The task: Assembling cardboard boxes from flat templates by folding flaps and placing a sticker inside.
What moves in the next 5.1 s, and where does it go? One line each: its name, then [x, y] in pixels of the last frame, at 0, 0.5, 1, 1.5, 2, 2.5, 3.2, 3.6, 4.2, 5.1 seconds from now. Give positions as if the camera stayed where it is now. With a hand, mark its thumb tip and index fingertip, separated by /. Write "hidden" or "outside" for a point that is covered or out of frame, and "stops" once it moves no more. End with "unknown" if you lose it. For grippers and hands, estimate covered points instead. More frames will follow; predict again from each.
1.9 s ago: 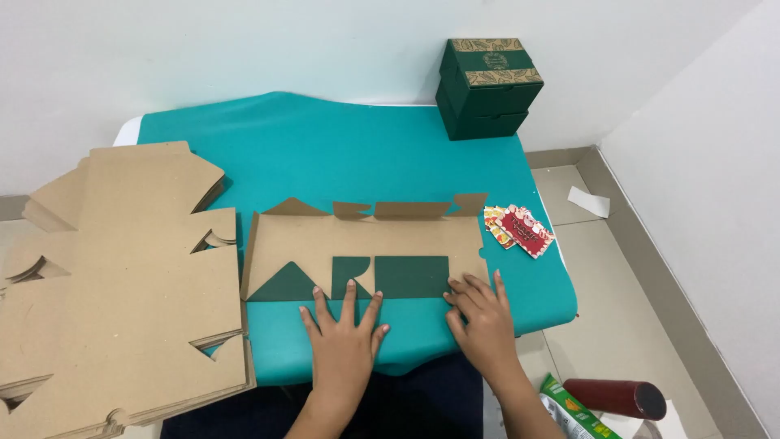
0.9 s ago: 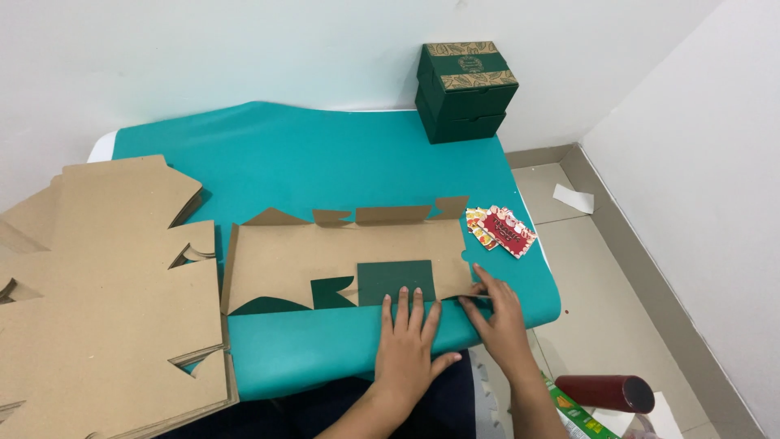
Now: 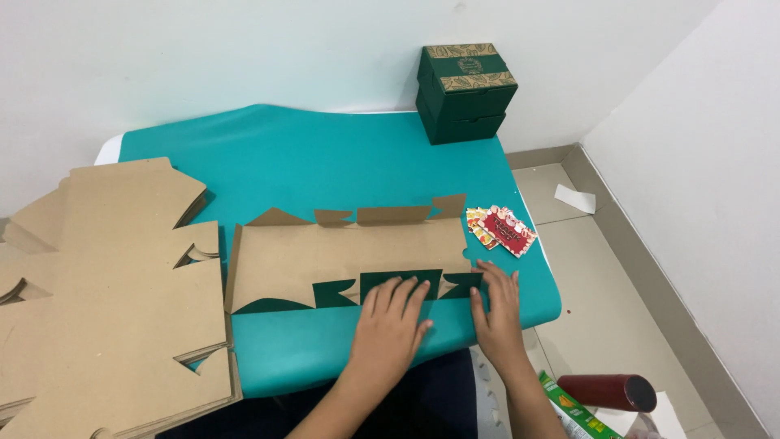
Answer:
left hand: [430, 322]/[425, 283] [397, 284]/[399, 268] [397, 289]/[402, 270] [398, 290]/[403, 269] [391, 290]/[404, 263] [330, 308]/[313, 278] [356, 295]/[355, 287] [371, 292]/[373, 280] [378, 295]/[384, 279] [382, 301]/[393, 298]
right hand: [473, 289]/[470, 272] [439, 287]/[432, 278] [438, 283]/[433, 276] [434, 283]/[429, 277] [419, 288]/[410, 279] [418, 286]/[410, 277] [419, 287]/[411, 277] [418, 288]/[410, 279] [418, 287]/[411, 279] [460, 272]/[455, 247]

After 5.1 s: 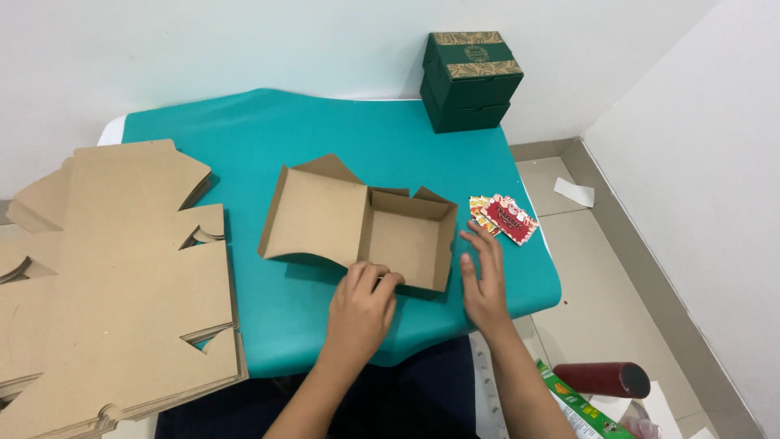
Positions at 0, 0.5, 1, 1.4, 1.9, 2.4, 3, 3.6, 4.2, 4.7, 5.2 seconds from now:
green and brown cardboard box: [363, 228] [370, 232] [375, 221] [381, 221] [382, 221] [385, 222] [381, 222] [380, 221] [381, 222] [382, 216] [376, 241]
left hand: [387, 285]/[398, 282] [371, 291]/[361, 272] [361, 301]/[380, 276] [361, 285]/[374, 263] [364, 283]/[378, 266] [370, 289]/[373, 275] [351, 288]/[348, 290] [357, 283]/[357, 275] [373, 287]/[364, 262] [380, 298]/[342, 253] [362, 326]/[342, 258]
right hand: [465, 257]/[460, 233] [452, 288]/[440, 275] [406, 275]/[397, 251] [402, 257]/[404, 250] [405, 265]/[392, 254] [396, 273]/[382, 261] [395, 273]/[381, 262] [395, 275]/[383, 266] [395, 275]/[383, 267] [406, 283]/[398, 272] [459, 258]/[430, 276]

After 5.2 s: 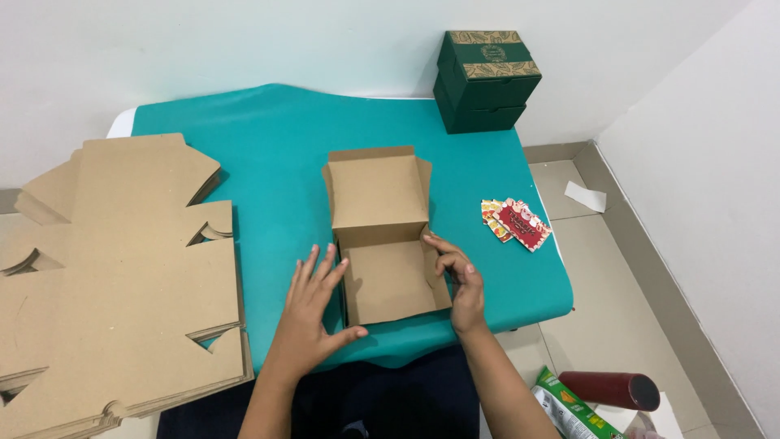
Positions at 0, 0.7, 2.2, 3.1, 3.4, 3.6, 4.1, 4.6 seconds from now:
green and brown cardboard box: [384, 241] [376, 238] [376, 238] [361, 179] [360, 173] [364, 176] [365, 183] [363, 192]
red thank-you sticker: [524, 226] [526, 220] [377, 276] [354, 211] stops
left hand: [368, 330]/[350, 259] [362, 326]/[348, 264] [335, 341]/[331, 269] [280, 140]/[306, 135] [280, 149]/[307, 134] [291, 153]/[312, 139] [287, 157]/[307, 140] [321, 178]/[306, 141]
right hand: [470, 263]/[439, 280] [508, 248]/[518, 226] [398, 283]/[390, 277] [425, 133]/[404, 141] [433, 137]/[398, 130] [433, 149]/[403, 135] [430, 156]/[403, 140] [428, 159]/[397, 142]

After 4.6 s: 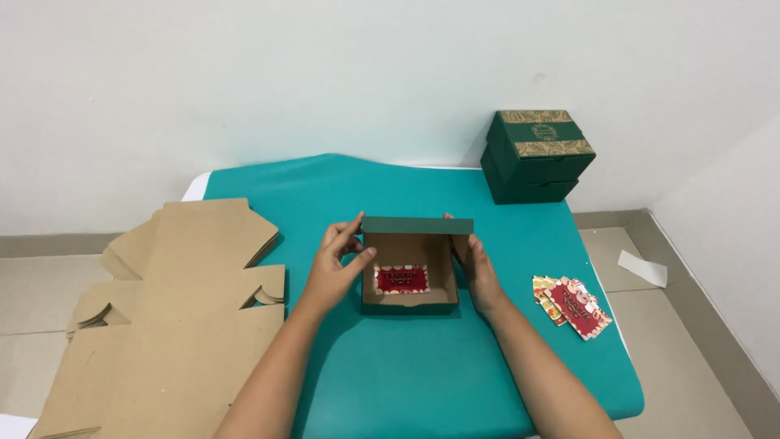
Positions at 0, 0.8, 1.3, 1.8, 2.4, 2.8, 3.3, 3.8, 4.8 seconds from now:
right hand: [482, 238]/[449, 217] [458, 248]/[450, 216] [459, 246]/[454, 219] [456, 249]/[449, 216] [449, 257]/[445, 221] [458, 256]/[446, 219] [456, 257]/[448, 222] [452, 259]/[446, 222] [446, 261]/[443, 225]

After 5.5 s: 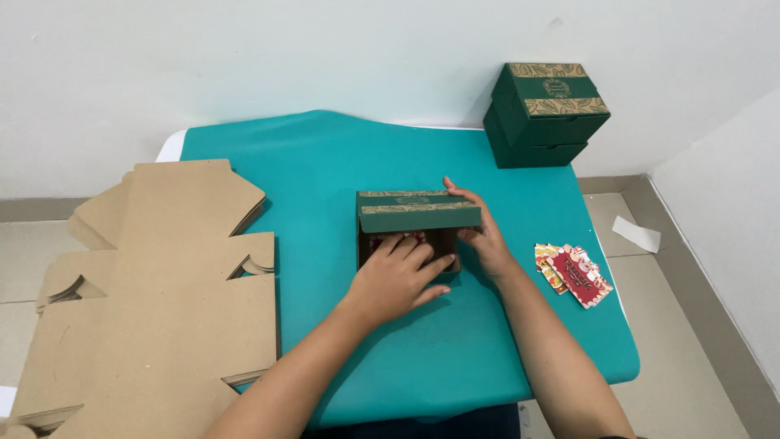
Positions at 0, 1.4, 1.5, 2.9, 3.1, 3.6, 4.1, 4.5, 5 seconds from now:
left hand: [452, 290]/[448, 259] [349, 241]/[334, 203] [358, 247]/[348, 203] [365, 257]/[366, 198] [372, 280]/[363, 208] [367, 251]/[354, 201] [379, 266]/[357, 201] [377, 273]/[355, 203] [375, 264]/[347, 200]
right hand: [452, 227]/[447, 189] [442, 241]/[440, 199] [443, 245]/[440, 199] [444, 240]/[439, 199] [440, 242]/[438, 196] [449, 244]/[438, 190] [434, 266]/[431, 204] [435, 271]/[429, 206] [437, 253]/[430, 200]

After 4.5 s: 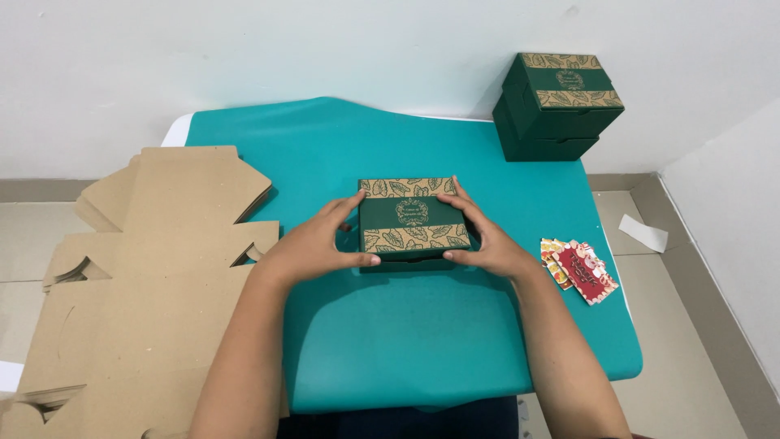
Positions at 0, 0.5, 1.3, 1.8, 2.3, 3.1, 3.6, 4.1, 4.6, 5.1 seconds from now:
left hand: [381, 263]/[361, 193] [380, 255]/[353, 189] [369, 255]/[356, 197] [375, 253]/[356, 194] [372, 254]/[359, 194] [356, 231]/[355, 197] [349, 230]/[352, 191] [347, 229]/[355, 189] [356, 239]/[355, 174] [357, 243]/[361, 181]
right hand: [440, 263]/[435, 197] [443, 245]/[437, 192] [438, 268]/[441, 186] [441, 264]/[437, 194] [416, 269]/[404, 200] [429, 219]/[410, 196] [431, 229]/[411, 200] [427, 243]/[406, 206] [429, 243]/[407, 206] [400, 230]/[368, 187]

